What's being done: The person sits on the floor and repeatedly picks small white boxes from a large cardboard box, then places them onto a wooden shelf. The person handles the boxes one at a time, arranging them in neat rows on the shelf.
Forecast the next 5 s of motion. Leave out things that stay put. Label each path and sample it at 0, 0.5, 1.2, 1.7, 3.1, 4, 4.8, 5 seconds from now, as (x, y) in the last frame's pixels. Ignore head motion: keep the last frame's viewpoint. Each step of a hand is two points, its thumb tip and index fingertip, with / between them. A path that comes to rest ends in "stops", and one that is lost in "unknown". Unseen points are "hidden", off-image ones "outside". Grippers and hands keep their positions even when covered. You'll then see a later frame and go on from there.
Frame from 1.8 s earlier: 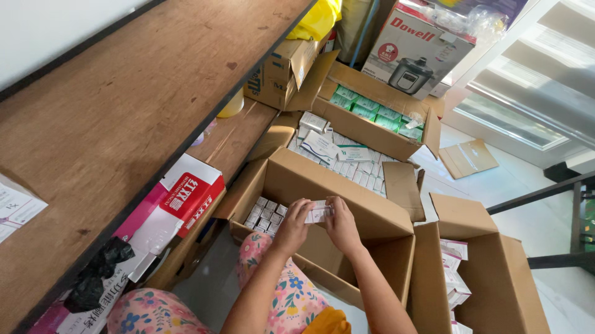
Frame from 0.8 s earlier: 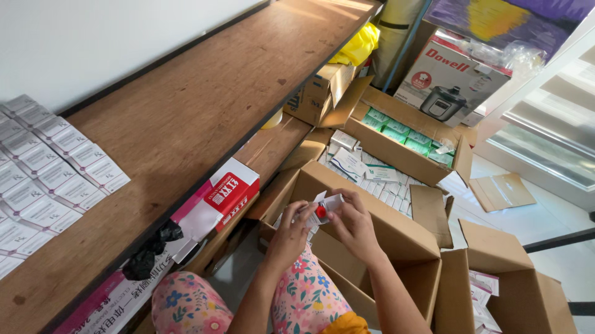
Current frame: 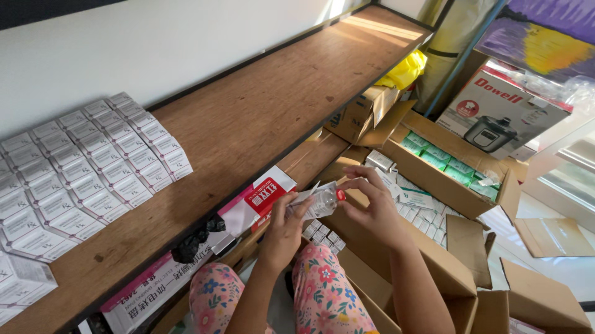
small white medicine box: (308, 206) (333, 203) (358, 221) (342, 210) (69, 247) hidden hidden hidden
small white medicine box: hidden hidden hidden hidden hidden hidden (374, 255) (391, 249)
left hand: (300, 222)/(311, 197) (329, 218)/(323, 189) (358, 234)/(354, 204) (340, 227)/(330, 197) (39, 298)/outside (359, 232)/(359, 217) (364, 248)/(376, 233) (383, 249)/(399, 235)
right hand: (341, 205)/(343, 188) (354, 208)/(356, 192) (369, 218)/(372, 208) (353, 215)/(353, 200) (91, 260)/(71, 231) (340, 267)/(340, 263) (379, 267)/(374, 267) (400, 258)/(390, 261)

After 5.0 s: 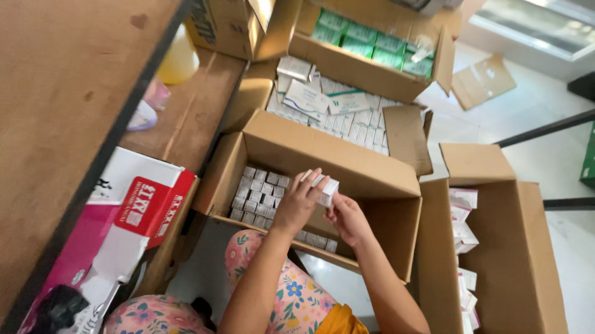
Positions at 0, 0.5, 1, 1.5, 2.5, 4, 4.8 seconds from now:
small white medicine box: (324, 189) (314, 203) (311, 205) (311, 208) (311, 206) (309, 206) (306, 207)
left hand: (313, 198)/(327, 177) (302, 211)/(312, 188) (306, 215)/(308, 189) (300, 212)/(307, 190) (303, 214)/(307, 192) (305, 213)/(310, 200) (309, 213)/(305, 191)
right hand: (337, 192)/(327, 198) (320, 213)/(322, 193) (321, 211)/(320, 193) (315, 215)/(320, 204) (337, 203)/(326, 194) (320, 216)/(318, 201) (313, 222)/(315, 207)

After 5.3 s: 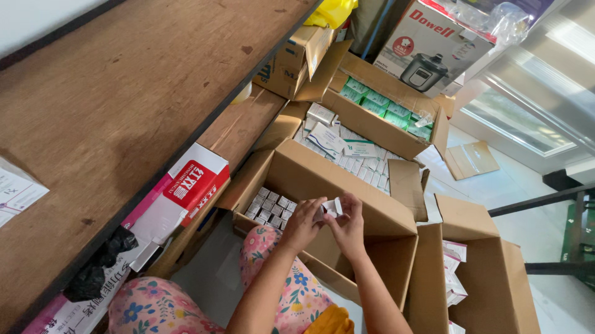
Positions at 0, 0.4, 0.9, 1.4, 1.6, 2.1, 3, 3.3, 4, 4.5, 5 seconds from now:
small white medicine box: (324, 211) (322, 212) (320, 212) (320, 212) (321, 211) (322, 211) (319, 210) (319, 210) (319, 213) (308, 195) outside
left hand: (324, 221)/(323, 198) (320, 222)/(320, 197) (321, 221)/(321, 196) (320, 221)/(320, 197) (320, 221)/(321, 197) (319, 222)/(323, 198) (323, 220)/(318, 201) (324, 220)/(313, 197) (327, 224)/(315, 194) (309, 202)/(293, 177) outside
right hand: (329, 215)/(343, 197) (327, 213)/(331, 202) (329, 211)/(328, 203) (333, 209)/(332, 202) (329, 212)/(333, 201) (330, 211)/(338, 201) (327, 212)/(328, 206) (327, 213)/(327, 206) (327, 218)/(327, 212) (305, 207)/(313, 193) outside

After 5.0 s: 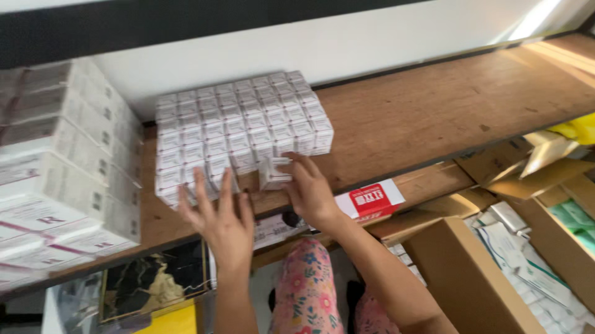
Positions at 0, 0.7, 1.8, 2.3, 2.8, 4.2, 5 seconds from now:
left hand: (244, 196)/(233, 171) (309, 210)/(297, 185) (457, 267)/(456, 249) (466, 325)/(480, 295) (471, 323)/(487, 305) (476, 316)/(480, 292) (463, 312)/(489, 295)
right hand: (286, 184)/(280, 167) (350, 213)/(356, 205) (407, 291)/(407, 286) (489, 333)/(491, 313) (488, 330)/(496, 317) (507, 329)/(503, 313) (483, 325)/(500, 301)

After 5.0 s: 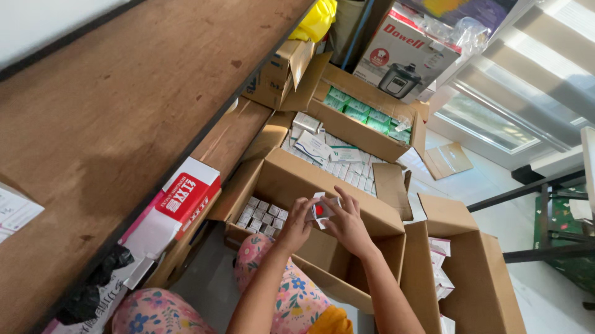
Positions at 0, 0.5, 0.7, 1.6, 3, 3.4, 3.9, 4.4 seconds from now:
right hand: (324, 224)/(323, 199) (321, 226)/(323, 199) (324, 225)/(323, 204) (333, 221)/(334, 210) (326, 210)/(332, 199) (324, 211)/(325, 202) stops

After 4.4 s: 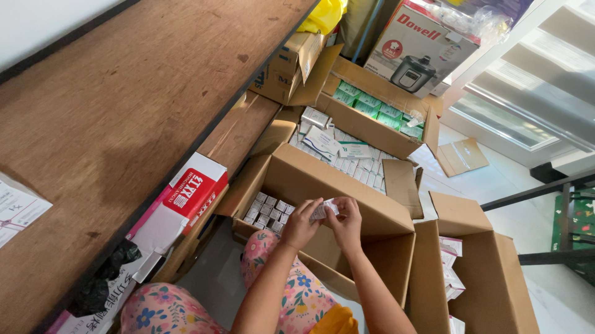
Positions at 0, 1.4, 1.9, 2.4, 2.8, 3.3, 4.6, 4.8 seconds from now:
small white medicine box: (323, 211) outside hidden hidden hidden hidden hidden hidden
left hand: (321, 220)/(321, 199) outside (291, 182)/(285, 166) (293, 172)/(285, 162) (294, 174)/(288, 166) (328, 219)/(329, 190) (318, 217)/(317, 196) (318, 219)/(319, 197)
right hand: (328, 208)/(331, 203) outside (295, 203)/(297, 195) (264, 221)/(263, 218) (275, 225)/(276, 217) (331, 212)/(338, 200) (334, 216)/(334, 210) (333, 217)/(333, 198)

